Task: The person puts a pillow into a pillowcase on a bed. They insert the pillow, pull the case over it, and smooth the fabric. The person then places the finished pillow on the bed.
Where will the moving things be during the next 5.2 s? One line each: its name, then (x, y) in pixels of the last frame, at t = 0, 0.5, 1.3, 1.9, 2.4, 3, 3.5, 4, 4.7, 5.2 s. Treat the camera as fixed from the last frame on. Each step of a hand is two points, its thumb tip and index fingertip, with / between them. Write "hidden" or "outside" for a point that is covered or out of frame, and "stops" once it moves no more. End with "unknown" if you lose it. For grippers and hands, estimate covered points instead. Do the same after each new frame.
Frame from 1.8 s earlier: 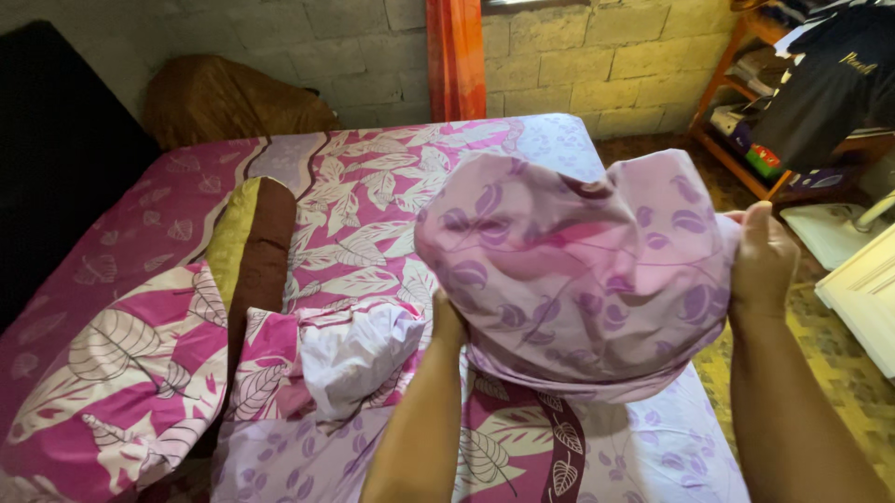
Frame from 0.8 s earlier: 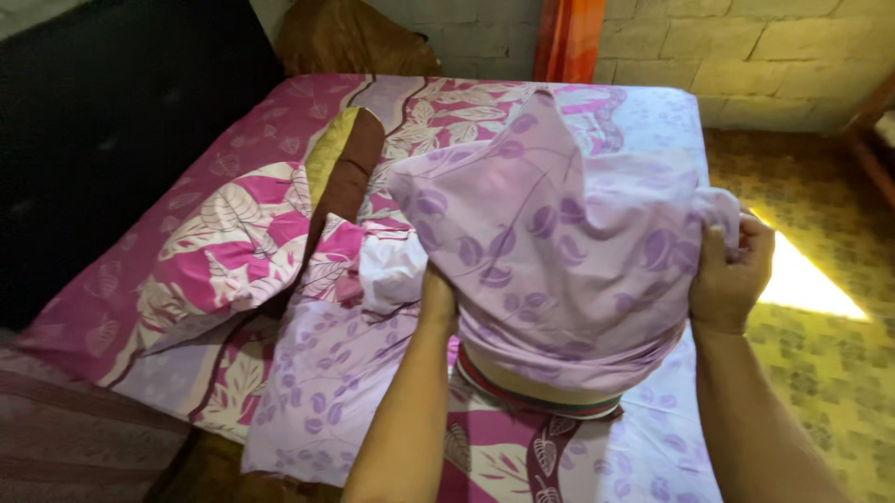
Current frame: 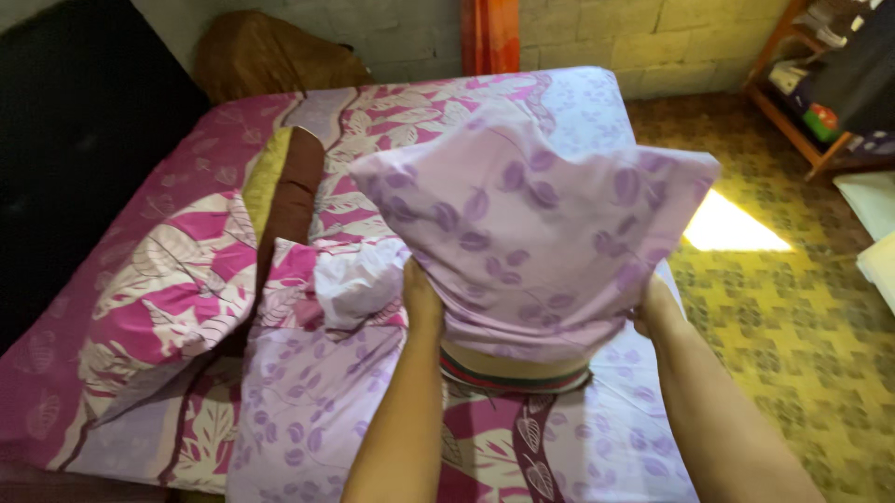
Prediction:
lilac leaf-print pillowcase: (531, 231) (522, 223) (527, 218) (551, 223) (527, 217) (534, 224) (531, 216) (530, 211) (527, 211) (548, 213)
cream pillow with green and red stripes: (515, 373) (533, 364) (517, 352) (503, 354) (509, 360) (529, 360) (522, 352) (518, 351) (497, 350) (525, 346)
left hand: (416, 258)/(425, 251) (448, 261)/(419, 249) (608, 277)/(608, 273) (605, 322)/(604, 312) (600, 296)/(599, 290) (429, 250)/(422, 245) (446, 270)/(450, 271) (449, 279)/(450, 281) (430, 292)/(429, 289) (431, 237)/(434, 221)
right hand: (627, 272)/(620, 273) (609, 242)/(603, 250) (575, 243)/(566, 241) (599, 291)/(599, 274) (623, 195)/(619, 178) (643, 165)/(636, 165) (527, 262)/(535, 228) (503, 268)/(499, 258) (511, 318)/(503, 313) (663, 214)/(669, 197)

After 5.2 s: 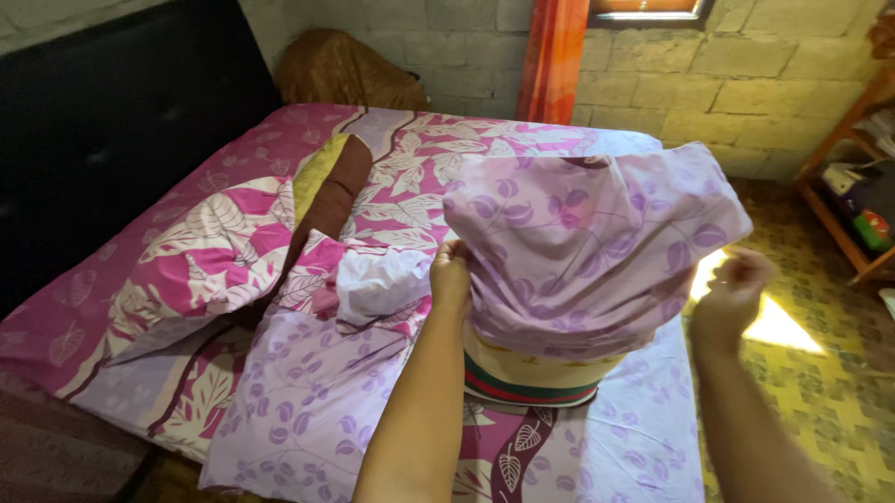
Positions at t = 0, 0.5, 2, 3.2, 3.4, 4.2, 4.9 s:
lilac leaf-print pillowcase: (580, 251) (593, 257) (582, 306) (579, 290) (574, 277) (609, 273) (659, 261)
cream pillow with green and red stripes: (534, 377) (545, 382) (484, 403) (578, 405) (588, 397) (552, 395) (567, 382)
left hand: (463, 253)/(469, 239) (476, 246)/(489, 244) (450, 217)/(469, 213) (705, 278)/(707, 258) (690, 297)/(700, 289) (478, 243)/(484, 235) (529, 213)/(541, 212)
right hand: (696, 272)/(704, 257) (686, 247)/(674, 242) (683, 228)/(672, 225) (632, 252)/(625, 248) (631, 252)/(625, 246) (601, 227)/(617, 202) (577, 241)/(589, 227)

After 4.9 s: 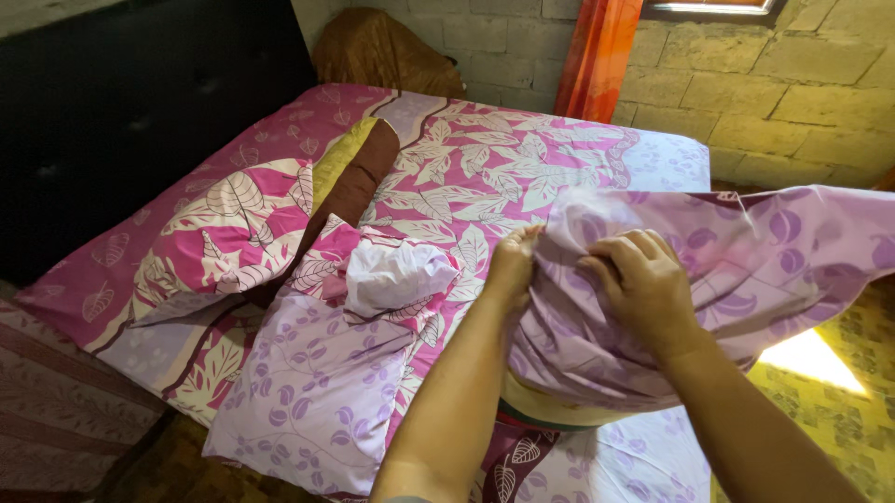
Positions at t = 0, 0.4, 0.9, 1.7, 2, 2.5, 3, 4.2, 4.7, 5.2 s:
lilac leaf-print pillowcase: (671, 293) (670, 304) (651, 307) (668, 294) (660, 286) (621, 279) (612, 285) (611, 345) (609, 334) (620, 356)
cream pillow with green and red stripes: (559, 412) (544, 422) (546, 428) (551, 432) (556, 423) (530, 416) (531, 415) (509, 432) (495, 415) (494, 428)
left hand: (538, 226)/(551, 225) (562, 228)/(572, 226) (516, 246)/(523, 254) (542, 284)/(538, 289) (532, 290)/(531, 295) (481, 277)/(492, 271) (505, 247)/(515, 248) (510, 262)/(521, 259) (520, 260)/(533, 260) (534, 278)/(546, 274)
right hand: (581, 266)/(594, 252) (587, 301)/(593, 293) (535, 331)/(541, 318) (557, 302)/(556, 285) (555, 307)/(551, 294) (601, 319)/(610, 303) (599, 324)/(596, 312) (603, 284)/(601, 258) (603, 248)/(608, 248) (588, 251)/(595, 247)

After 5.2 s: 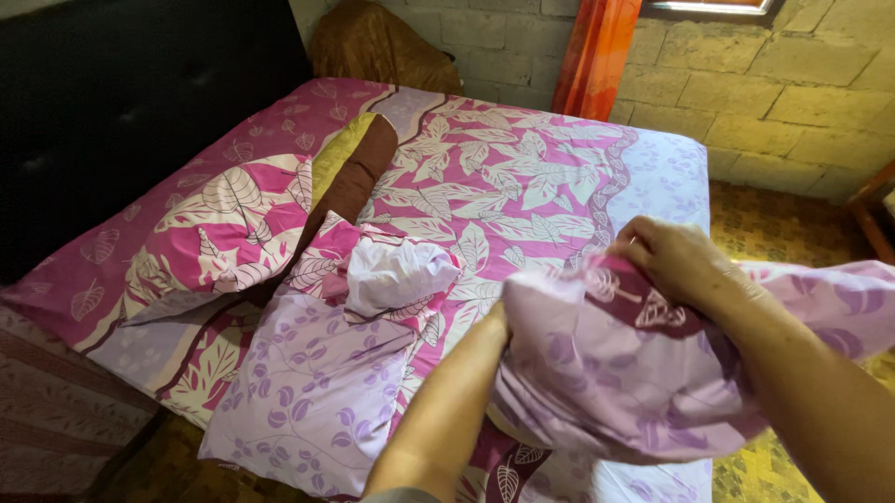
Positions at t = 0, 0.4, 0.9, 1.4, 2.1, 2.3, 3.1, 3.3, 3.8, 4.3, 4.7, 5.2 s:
lilac leaf-print pillowcase: (643, 356) (631, 367) (623, 314) (608, 292) (620, 276) (613, 281) (599, 295) (591, 298) (598, 306) (586, 301) (569, 294) (567, 286)
cream pillow with green and red stripes: (510, 426) (497, 425) (530, 423) (553, 414) (583, 399) (581, 404) (569, 408) (562, 408) (563, 413) (562, 409) (559, 406) (557, 399)
left hand: (553, 274)/(564, 270) (535, 282)/(549, 278) (513, 276)/(523, 269) (489, 267)/(488, 267) (644, 218)/(625, 184) (651, 227)/(614, 195) (619, 230)/(579, 213) (631, 249)/(589, 218) (635, 282)/(596, 237) (627, 252)/(597, 219) (598, 219)/(569, 215) (600, 214)/(560, 205)
right hand: (616, 247)/(622, 243) (611, 277)/(618, 279) (631, 189)/(637, 183) (647, 228)/(653, 208) (689, 240)/(693, 236) (712, 267)/(728, 257) (712, 284)/(697, 285) (669, 262)/(651, 263) (681, 217)/(658, 213) (661, 265)/(640, 262) (661, 307)/(656, 314) (655, 280)/(650, 295)

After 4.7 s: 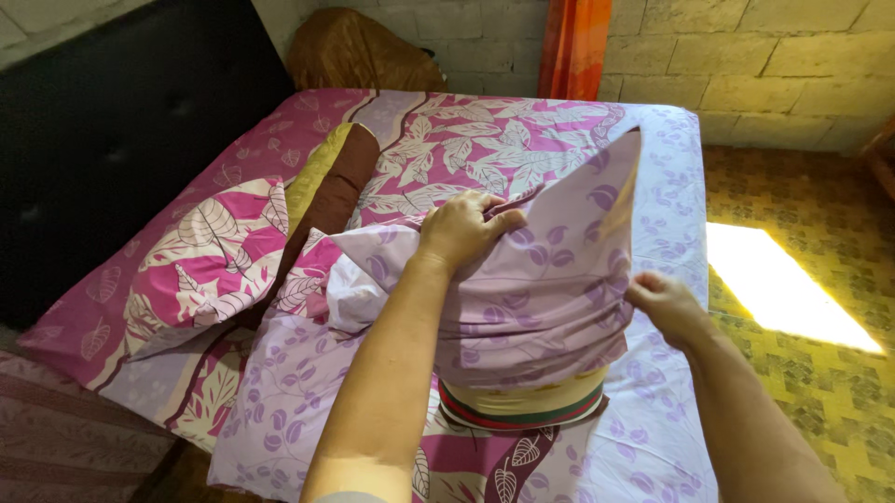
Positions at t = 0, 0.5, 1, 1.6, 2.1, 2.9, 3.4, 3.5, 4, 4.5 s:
lilac leaf-print pillowcase: (524, 286) (523, 278) (548, 292) (535, 320) (527, 302) (539, 297) (534, 284) (535, 285) (529, 282) (540, 287)
cream pillow with green and red stripes: (522, 401) (521, 394) (521, 406) (508, 424) (543, 410) (540, 412) (526, 405) (513, 407) (502, 408) (500, 410)
left hand: (526, 213)/(505, 210) (534, 206)/(501, 198) (521, 201)/(511, 205) (492, 233)/(484, 225) (616, 293)/(590, 171) (555, 210)/(561, 204) (464, 183)/(459, 166) (386, 182)/(372, 174) (370, 230)/(388, 231) (401, 247)/(421, 234)
right hand: (627, 287)/(625, 294) (617, 260)/(615, 276) (656, 248)/(642, 252) (600, 244)/(588, 242) (647, 256)/(638, 255) (669, 237)/(700, 208) (613, 197)/(622, 182) (624, 199)/(632, 187) (629, 201)/(638, 191) (475, 271)/(471, 246)

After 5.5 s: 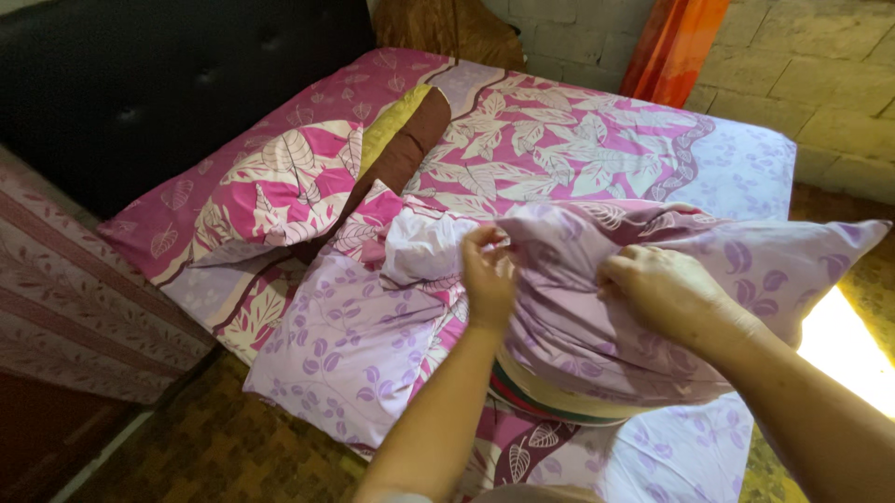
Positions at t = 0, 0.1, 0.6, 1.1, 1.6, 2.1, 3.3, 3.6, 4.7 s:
lilac leaf-print pillowcase: (643, 300) (636, 309) (631, 322) (629, 326) (633, 313) (656, 299) (604, 283) (581, 266) (535, 254)
cream pillow with green and red stripes: (559, 401) (545, 398) (519, 403) (512, 405) (564, 416) (586, 412) (626, 405) (615, 396) (568, 376)
left hand: (516, 251)/(513, 231) (501, 236)/(503, 222) (522, 248)/(525, 243) (524, 265)/(528, 264) (555, 290)/(532, 272) (585, 283)/(582, 275) (762, 247)/(743, 195) (733, 215)/(702, 177) (644, 170)/(614, 159)
right hand: (605, 292)/(607, 283) (601, 307)/(597, 294) (608, 331)/(608, 320) (566, 270)/(563, 214) (601, 204)/(605, 181) (641, 180)/(641, 174) (764, 263)/(739, 261) (702, 309)/(678, 333) (635, 286)/(629, 290)

